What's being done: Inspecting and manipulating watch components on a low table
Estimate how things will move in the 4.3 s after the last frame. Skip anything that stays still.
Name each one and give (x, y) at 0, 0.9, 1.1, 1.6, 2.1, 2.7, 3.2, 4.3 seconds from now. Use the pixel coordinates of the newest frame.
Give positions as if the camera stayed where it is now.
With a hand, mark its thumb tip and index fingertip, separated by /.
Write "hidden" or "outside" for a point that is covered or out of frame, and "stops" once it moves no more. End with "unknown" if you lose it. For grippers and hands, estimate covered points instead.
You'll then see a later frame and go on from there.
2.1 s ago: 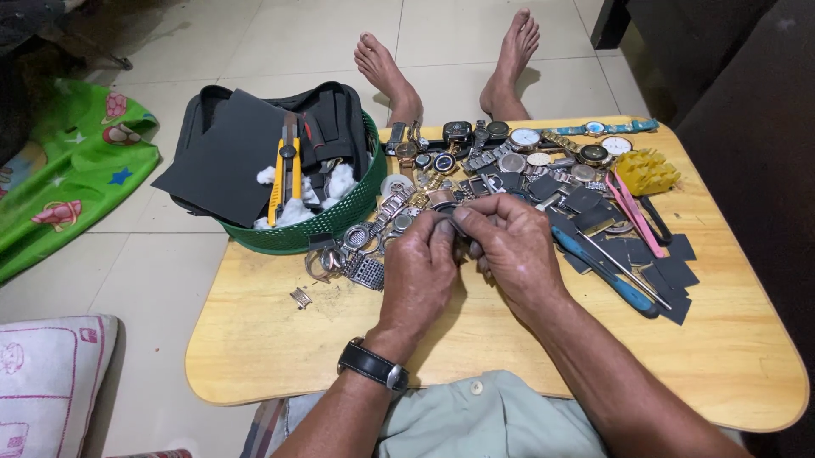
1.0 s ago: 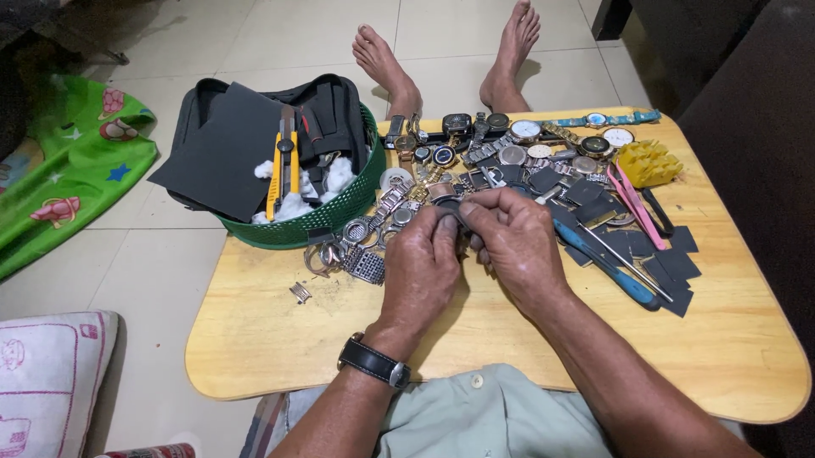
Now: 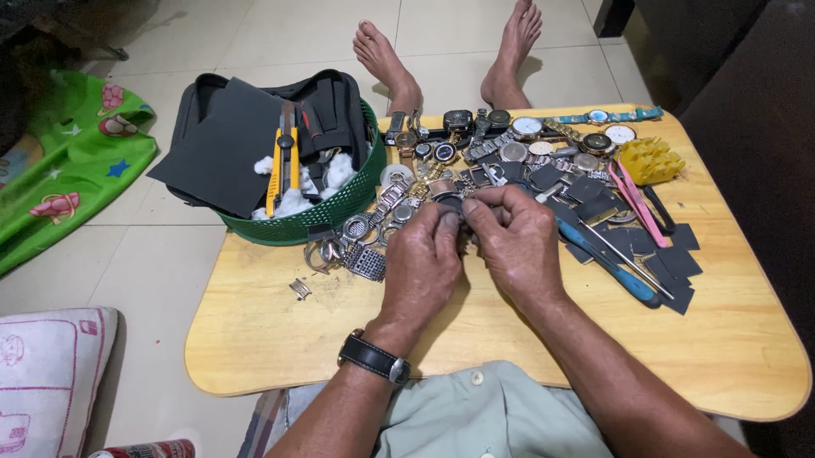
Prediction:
right hand: (467, 204)/(468, 195) (470, 201)/(468, 194) (472, 198)/(470, 192) (471, 198)/(469, 191) (469, 194)/(468, 191) (468, 194)/(471, 191) (473, 188)/(475, 192) (468, 194)/(472, 198)

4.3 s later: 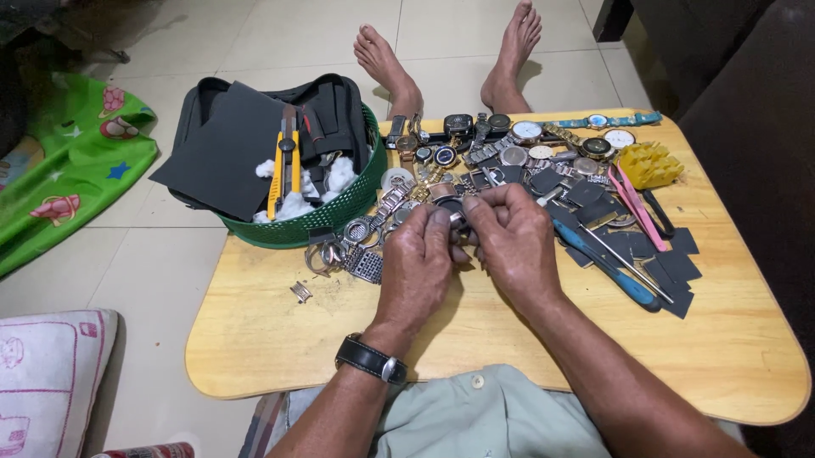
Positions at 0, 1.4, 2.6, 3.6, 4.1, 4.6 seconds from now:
left hand: (445, 213)/(462, 225) (440, 211)/(461, 232) (428, 207)/(448, 221) (432, 209)/(452, 220) (451, 220)/(464, 222) (437, 214)/(456, 225)
right hand: (468, 199)/(471, 203) (465, 199)/(461, 199) (453, 207)/(446, 195) (459, 194)/(464, 188) (468, 198)/(472, 183) (465, 199)/(470, 195)

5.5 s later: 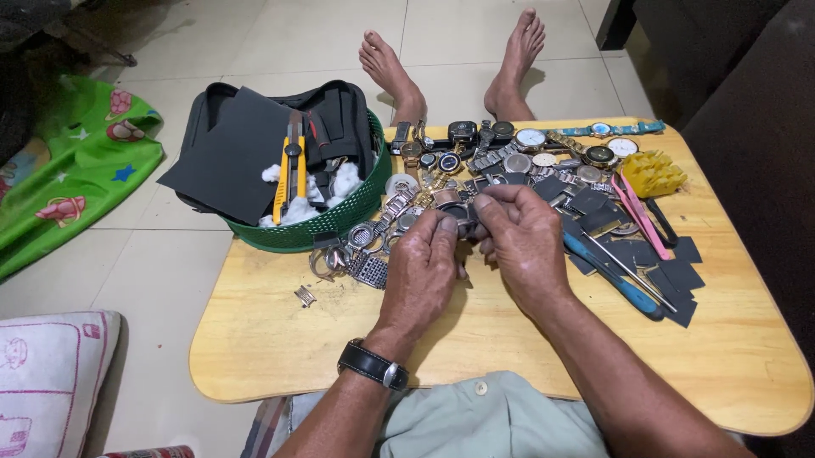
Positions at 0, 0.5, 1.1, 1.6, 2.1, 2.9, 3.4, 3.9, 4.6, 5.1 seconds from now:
right hand: (480, 199)/(482, 193) (477, 207)/(483, 191) (477, 209)/(483, 192) (478, 212)/(486, 194) (482, 207)/(491, 193) (484, 210)/(492, 189) (481, 212)/(488, 193) (471, 205)/(480, 196) (469, 199)/(478, 207) (470, 199)/(485, 210)

